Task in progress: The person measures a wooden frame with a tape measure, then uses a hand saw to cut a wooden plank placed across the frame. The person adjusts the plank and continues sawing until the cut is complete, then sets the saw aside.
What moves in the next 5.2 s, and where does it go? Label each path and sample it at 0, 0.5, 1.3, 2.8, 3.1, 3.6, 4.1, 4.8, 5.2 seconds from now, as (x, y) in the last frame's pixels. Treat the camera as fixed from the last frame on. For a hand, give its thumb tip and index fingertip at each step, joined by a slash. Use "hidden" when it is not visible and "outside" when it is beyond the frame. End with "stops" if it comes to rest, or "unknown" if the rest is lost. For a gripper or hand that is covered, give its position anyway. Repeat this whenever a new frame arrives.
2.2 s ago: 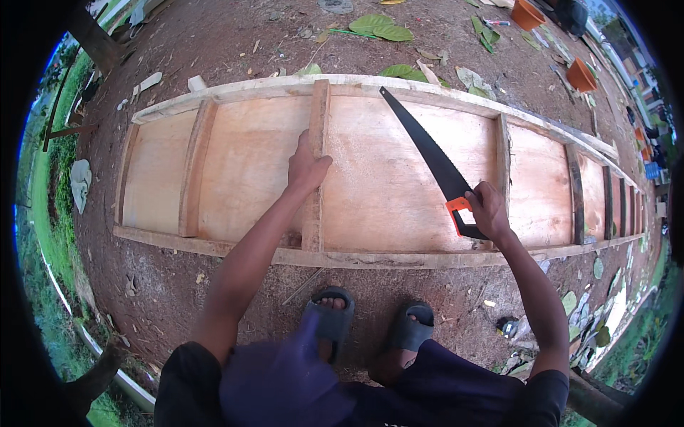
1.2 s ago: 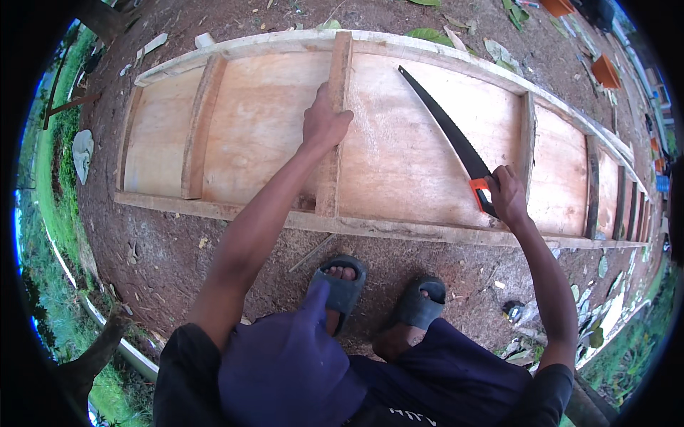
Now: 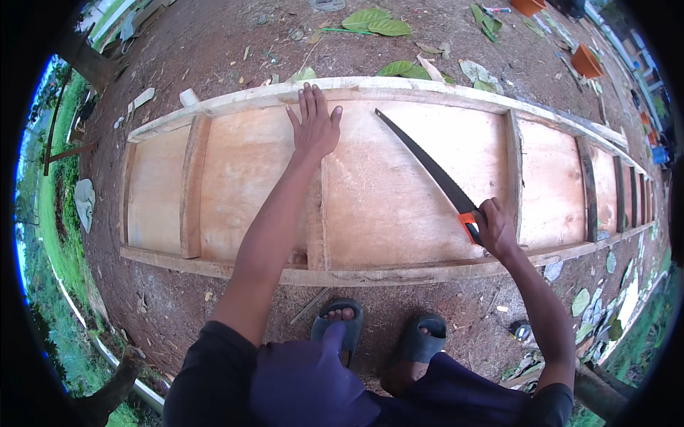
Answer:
hand saw with orange and black handle: (437, 174) (447, 180) (441, 179) (445, 181) (464, 180) (517, 187) (547, 228) (540, 225) (509, 273)
short light-brown wooden plank: (316, 184) (334, 185) (325, 185) (324, 178) stops
left hand: (338, 97)/(312, 77) (338, 105)/(290, 45) (348, 209)/(325, 179) (340, 231)/(302, 204) (339, 229)/(309, 204) (299, 218)/(277, 205) (204, 213)/(190, 217) (197, 213)/(185, 215) (238, 226)/(213, 211)
right hand: (477, 212)/(483, 213) (483, 217)/(491, 218) (478, 213)/(485, 214) (479, 217)/(484, 218) (491, 220)/(496, 220) (530, 223)/(526, 232) (554, 244)/(546, 252) (548, 245)/(540, 254) (504, 299)/(494, 304)

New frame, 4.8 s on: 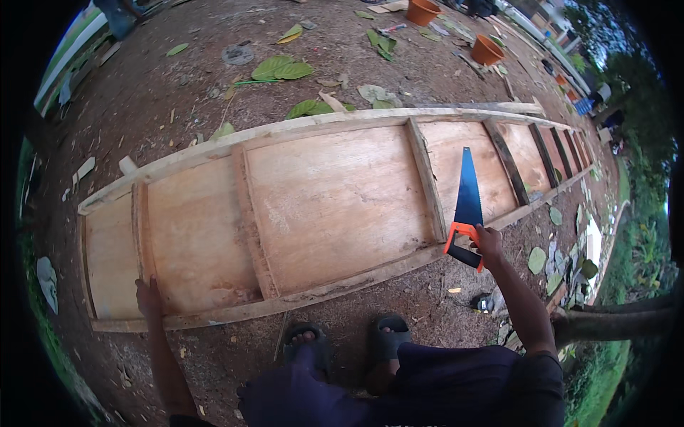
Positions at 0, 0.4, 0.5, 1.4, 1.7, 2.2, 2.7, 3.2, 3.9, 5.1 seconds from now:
hand saw with orange and black handle: (467, 211) (451, 262) (448, 270) (529, 412) (565, 313) (616, 242) hidden hidden hidden hidden
left hand: (153, 275)/(143, 280) (192, 281)/(168, 271) (209, 287)/(181, 275) unknown
right hand: (480, 226)/(475, 236) (454, 285)/(446, 293) (447, 297)/(440, 304) (538, 421)/(539, 413) (579, 333)/(575, 315) (621, 287)/(617, 270) unknown

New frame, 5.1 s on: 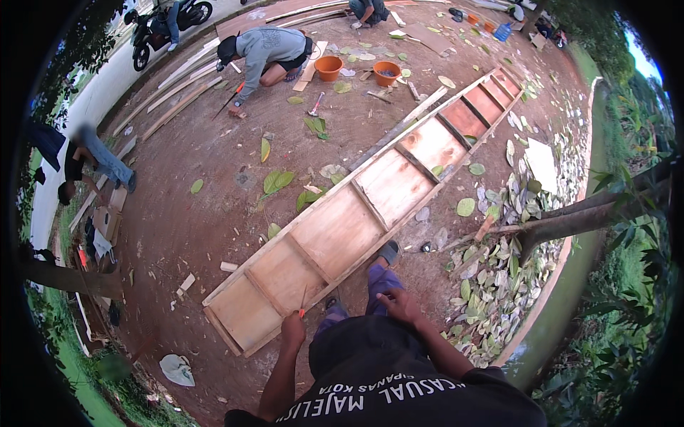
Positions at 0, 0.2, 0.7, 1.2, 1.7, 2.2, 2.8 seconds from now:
hand saw with orange and black handle: (302, 305) (348, 279) (418, 219) (445, 253) (434, 215) (422, 179) (383, 113)
left hand: (302, 316)/(298, 315) (336, 292)/(336, 284) (377, 226)/(374, 212) (329, 235)/(323, 238) (345, 243)/(340, 249) (357, 290)/(357, 297) (283, 111)/(284, 117)
right hand: (379, 297)/(384, 295) (379, 265)/(376, 282) (419, 245)/(415, 255) (438, 257)/(437, 261) (446, 263)/(446, 263) (437, 190)/(438, 195) (398, 118)/(396, 120)

